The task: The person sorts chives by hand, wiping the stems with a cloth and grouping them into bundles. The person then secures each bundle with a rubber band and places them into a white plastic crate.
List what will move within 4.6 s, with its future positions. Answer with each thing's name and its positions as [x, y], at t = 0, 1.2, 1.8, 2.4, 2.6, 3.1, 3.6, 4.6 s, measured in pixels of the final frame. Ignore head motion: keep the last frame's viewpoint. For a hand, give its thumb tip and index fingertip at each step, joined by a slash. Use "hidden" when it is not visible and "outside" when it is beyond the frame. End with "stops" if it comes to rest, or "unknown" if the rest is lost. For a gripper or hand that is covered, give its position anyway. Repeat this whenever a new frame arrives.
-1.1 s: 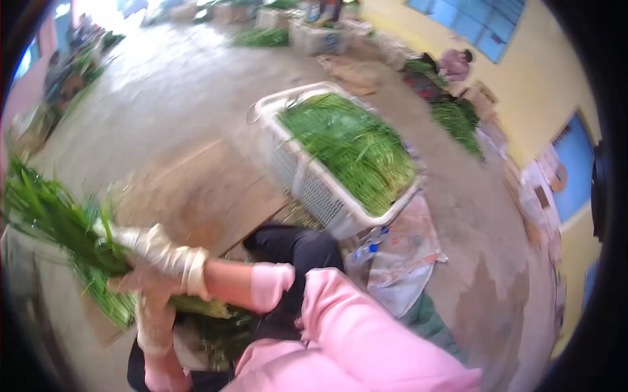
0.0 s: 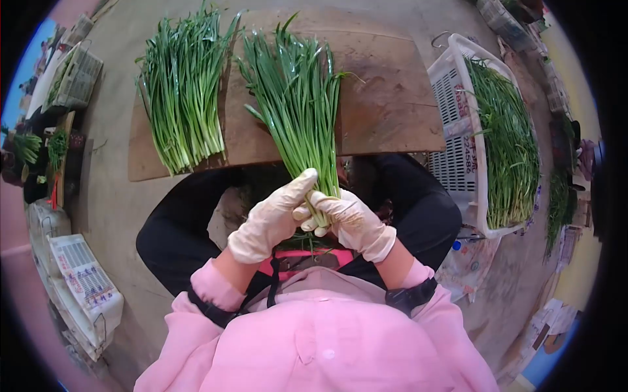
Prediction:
bunch of green chives: [299, 118] [289, 131] [285, 138] [289, 130] [284, 121] [284, 113] [286, 83] [291, 71]
left hand: [303, 172]/[328, 179] [294, 173]/[322, 168] [297, 185]/[325, 174] [296, 182]/[324, 170] [291, 183]/[313, 169] [304, 181]/[322, 173] [286, 128]/[312, 128] [279, 129]/[271, 111]
right hand: [317, 194]/[304, 196] [318, 205]/[325, 195] [396, 187]/[391, 187] [366, 174]/[367, 167] [345, 163]/[351, 170] [307, 145]/[301, 146] [301, 98]/[298, 98] [358, 114]/[367, 87]

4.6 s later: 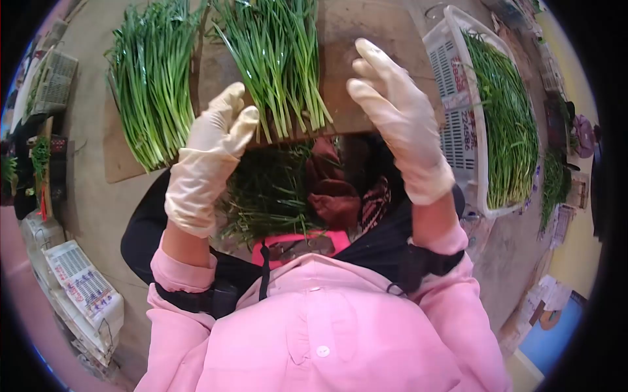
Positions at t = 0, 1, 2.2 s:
brown cloth: [332, 194] [333, 190] [363, 165]
left hand: [258, 111]/[248, 91] [255, 159]/[258, 157] [299, 70]/[317, 42]
right hand: [351, 89]/[361, 58] [324, 155]/[330, 156] [379, 148]/[385, 111]

